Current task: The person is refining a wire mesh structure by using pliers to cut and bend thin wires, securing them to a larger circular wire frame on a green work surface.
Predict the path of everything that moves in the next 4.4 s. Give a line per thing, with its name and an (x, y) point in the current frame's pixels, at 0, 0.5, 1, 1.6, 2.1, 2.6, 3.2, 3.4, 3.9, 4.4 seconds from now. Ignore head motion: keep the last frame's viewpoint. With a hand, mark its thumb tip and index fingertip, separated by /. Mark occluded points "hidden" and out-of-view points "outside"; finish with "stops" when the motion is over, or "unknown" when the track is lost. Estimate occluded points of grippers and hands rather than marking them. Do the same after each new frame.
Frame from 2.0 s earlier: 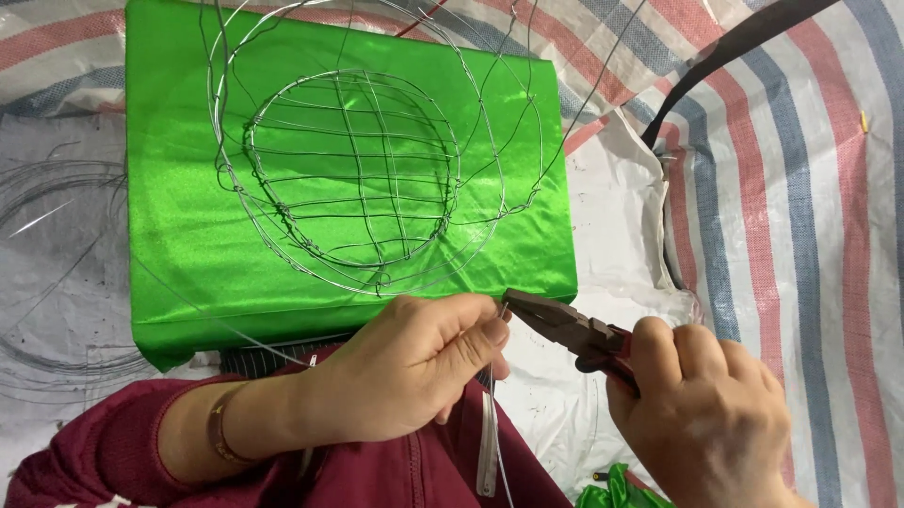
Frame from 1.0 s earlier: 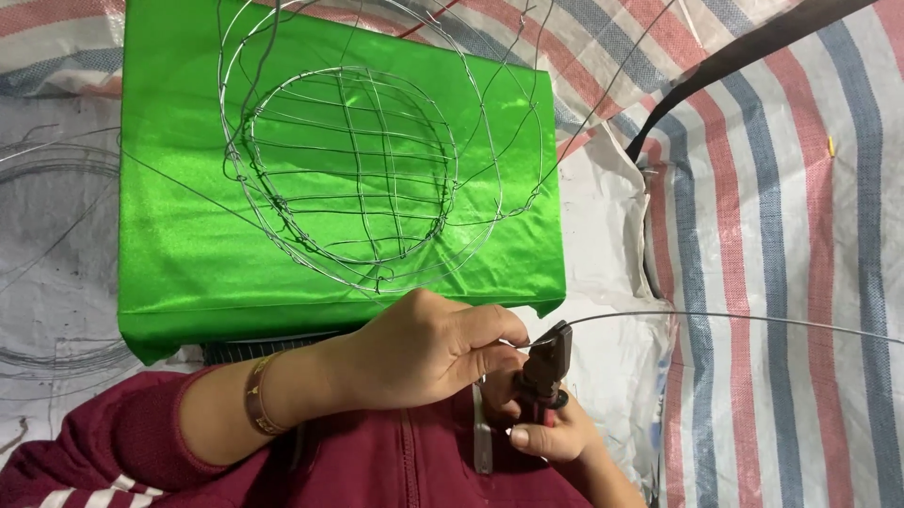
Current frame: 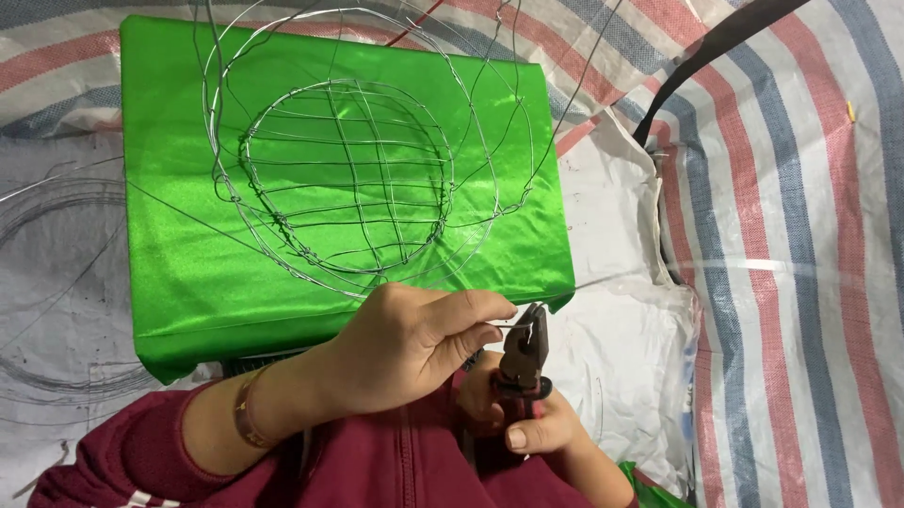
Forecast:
red-handled pliers: (521, 378) (537, 349) (593, 339) (568, 367) (558, 379) (535, 365) (520, 324) (545, 317) (559, 314) (518, 264)
long thin wire strand: (508, 326) (526, 307) (529, 326) (532, 340) (517, 349) (514, 323) (500, 266) (514, 253) (518, 260) (490, 292)
left hand: (496, 333)/(506, 316) (494, 339)/(519, 305) (513, 383)/(542, 314) (516, 361)/(539, 324) (508, 362)/(515, 348) (472, 397)/(441, 363) (509, 276)/(503, 275) (517, 264)/(516, 266) (517, 261)/(511, 260) (482, 295)/(483, 292)
right hand: (514, 439)/(491, 406) (515, 340)/(541, 332) (613, 338)/(631, 337) (532, 393)/(536, 366) (519, 424)/(531, 402) (503, 405)/(533, 397) (508, 385)/(506, 303) (544, 379)/(563, 311) (560, 375)/(577, 355) (515, 307)/(533, 310)

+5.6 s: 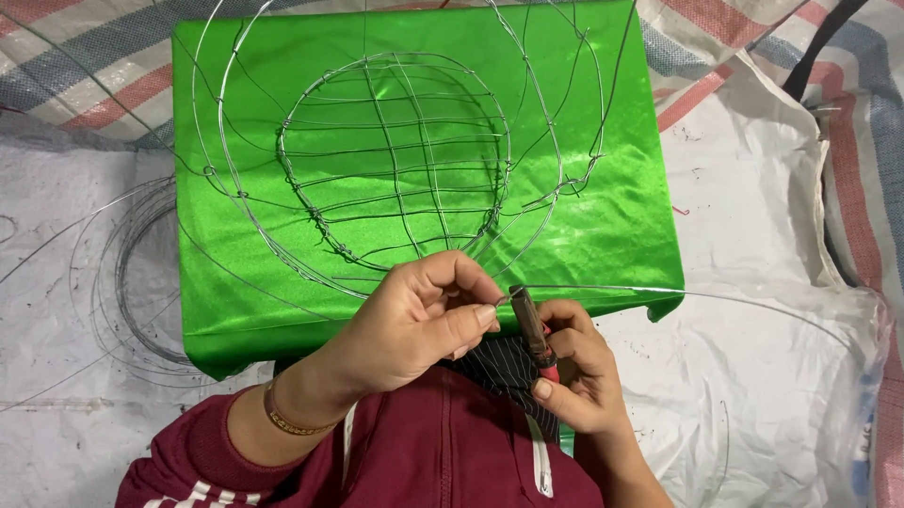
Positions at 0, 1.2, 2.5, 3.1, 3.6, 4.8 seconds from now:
red-handled pliers: (538, 343) (556, 343) (570, 250) (559, 338) (554, 338) (545, 331)
long thin wire strand: (504, 298) (507, 299) (527, 284) (524, 297) (524, 300) (515, 305)
left hand: (489, 318)/(493, 304) (496, 315)/(500, 303) (518, 304)/(519, 286) (520, 310)/(522, 300) (518, 313)/(518, 304) (508, 319)/(517, 311)
right hand: (536, 385)/(544, 370) (555, 382)/(562, 369) (573, 287)/(584, 287) (570, 386)/(571, 365) (569, 383)/(568, 364) (530, 350)/(556, 319)

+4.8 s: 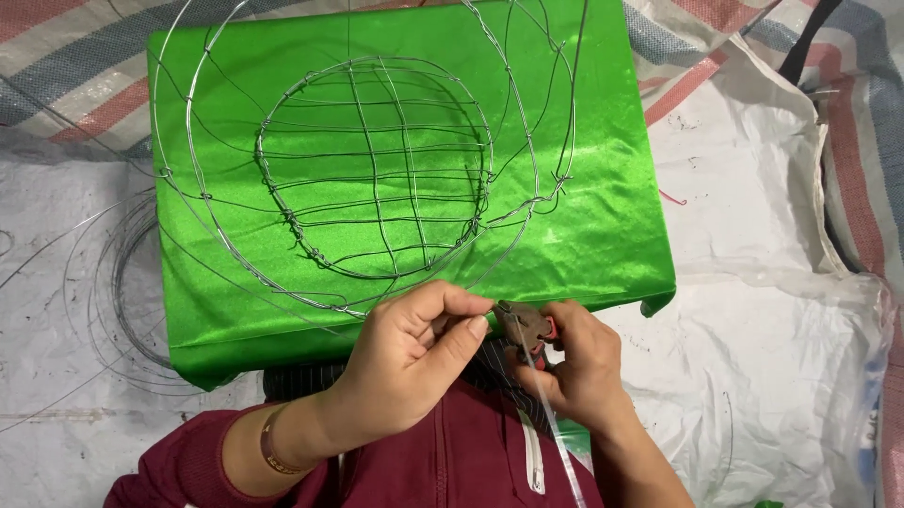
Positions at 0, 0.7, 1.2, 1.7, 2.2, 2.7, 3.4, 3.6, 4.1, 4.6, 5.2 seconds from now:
red-handled pliers: (530, 333) (552, 329) (559, 323) (540, 396) (528, 461) (527, 459) (546, 375) (557, 340) (568, 328) (559, 434) (533, 399)
long thin wire strand: (496, 309) (456, 320) (463, 317) (502, 358) (513, 415) (526, 386) (525, 348) (505, 323) (519, 302) (543, 396) (552, 419)
left hand: (483, 326)/(493, 317) (462, 345)/(464, 321) (439, 337)/(463, 318) (469, 392)/(475, 380) (471, 450)/(501, 421) (497, 419)/(518, 391) (475, 392)/(497, 356) (465, 396)/(476, 331) (509, 428)/(485, 310) (464, 429)/(498, 411) (478, 461)/(518, 431)
right hand: (516, 353)/(541, 321) (575, 316)/(611, 316) (574, 318)/(611, 318) (515, 427)/(533, 401) outside/(513, 494) outside (518, 378)/(548, 371) (554, 344)/(583, 344) (558, 362)/(589, 332) (518, 490)/(551, 462) (540, 396)/(510, 393)

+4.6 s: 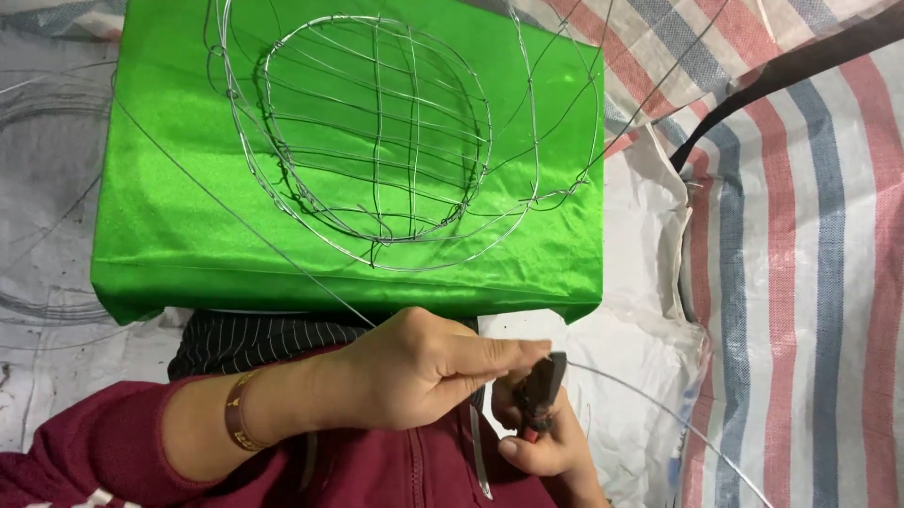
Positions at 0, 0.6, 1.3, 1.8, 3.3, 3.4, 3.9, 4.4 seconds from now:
red-handled pliers: (538, 398) (518, 367) (523, 402) (519, 389) (509, 385) (508, 391) stops
long thin wire strand: (549, 357) (552, 378) (545, 353) (543, 321) (525, 314) (523, 315) stops
left hand: (490, 373)/(544, 353) (502, 400)/(544, 376) (501, 353)/(543, 348) (512, 337)/(540, 318) (490, 329)/(519, 312) (487, 326)/(517, 311) (479, 317)/(515, 310) (480, 318)/(512, 310)
right hand: (500, 442)/(523, 423) (527, 364)/(493, 361) (511, 454)/(494, 422) (521, 447)/(476, 405) (528, 438)/(462, 408) (531, 437)/(463, 400) (530, 435)/(477, 408) (499, 437)/(462, 406)

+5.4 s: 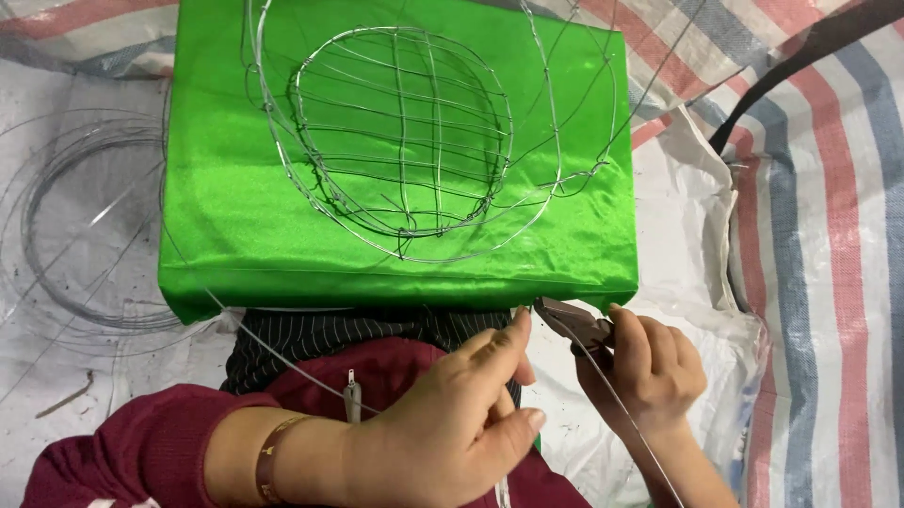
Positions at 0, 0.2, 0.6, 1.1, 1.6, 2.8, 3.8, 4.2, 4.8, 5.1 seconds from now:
red-handled pliers: (585, 330) (580, 337) (589, 346) (559, 391) (540, 399) (552, 414) (548, 412) (547, 414) (542, 407) (541, 402)
long thin wire strand: (533, 306) (519, 310) (555, 306) (561, 332) (524, 335) (534, 350) (531, 335) (532, 334) (533, 327) (532, 322)
left hand: (537, 420)/(532, 312) (566, 443)/(539, 363) (566, 449)/(565, 337) (519, 348)/(554, 325) (508, 340)/(507, 357) (527, 356)/(514, 385) (526, 335)/(520, 344) (524, 336)/(520, 345) (521, 331)/(522, 336) (521, 327)/(520, 333)
right hand: (602, 330)/(615, 312) (607, 337)/(618, 328) (578, 369)/(590, 344) (529, 433)/(533, 415) (520, 445)/(520, 426) (560, 465)/(546, 443) (570, 466)/(519, 424) (568, 465)/(519, 425) (557, 458)/(516, 418) (556, 452)/(513, 411)

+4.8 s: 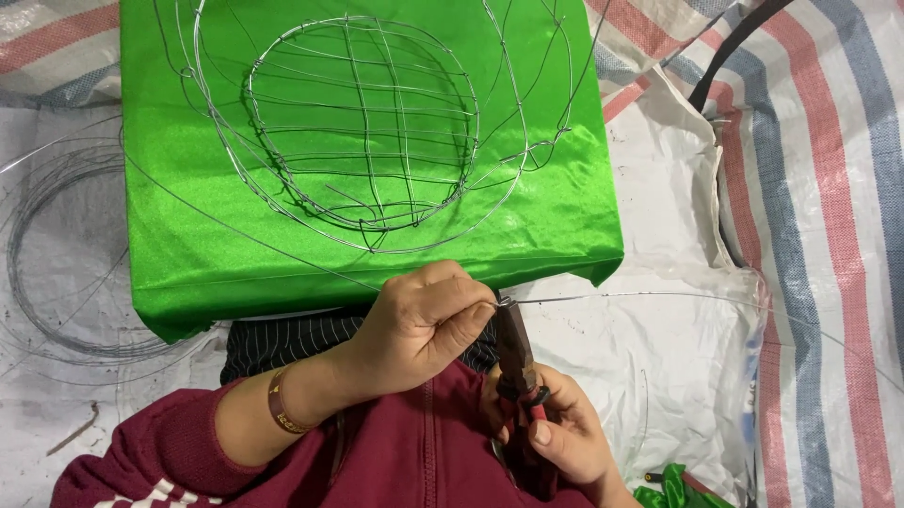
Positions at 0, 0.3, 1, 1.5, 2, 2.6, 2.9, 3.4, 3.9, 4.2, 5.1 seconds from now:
red-handled pliers: (520, 381) (518, 376) (510, 350) (510, 322) (504, 351) (491, 327) (493, 329) (495, 334) (503, 335) (495, 372) (521, 391)
long thin wire strand: (501, 302) (500, 297) (494, 292) (502, 301) (470, 328) (460, 313) (467, 326) (473, 345) (472, 346) (470, 374) (494, 384)
left hand: (486, 307)/(490, 313) (486, 303)/(488, 309) (480, 298)/(490, 288) (477, 324)/(498, 278) (429, 344)/(460, 316) (429, 323)/(449, 306) (433, 335)/(454, 319) (438, 346)/(464, 335) (439, 351)/(469, 339) (430, 378)/(458, 370) (462, 409)/(465, 400)
right hand: (535, 430)/(497, 395) (533, 424)/(493, 389) (495, 374)/(507, 326) (498, 328)/(513, 322) (506, 368)/(505, 328) (486, 335)/(510, 295) (488, 329)/(511, 289) (477, 337)/(510, 287) (491, 319)/(506, 295) (487, 366)/(484, 346) (489, 389)/(500, 372)

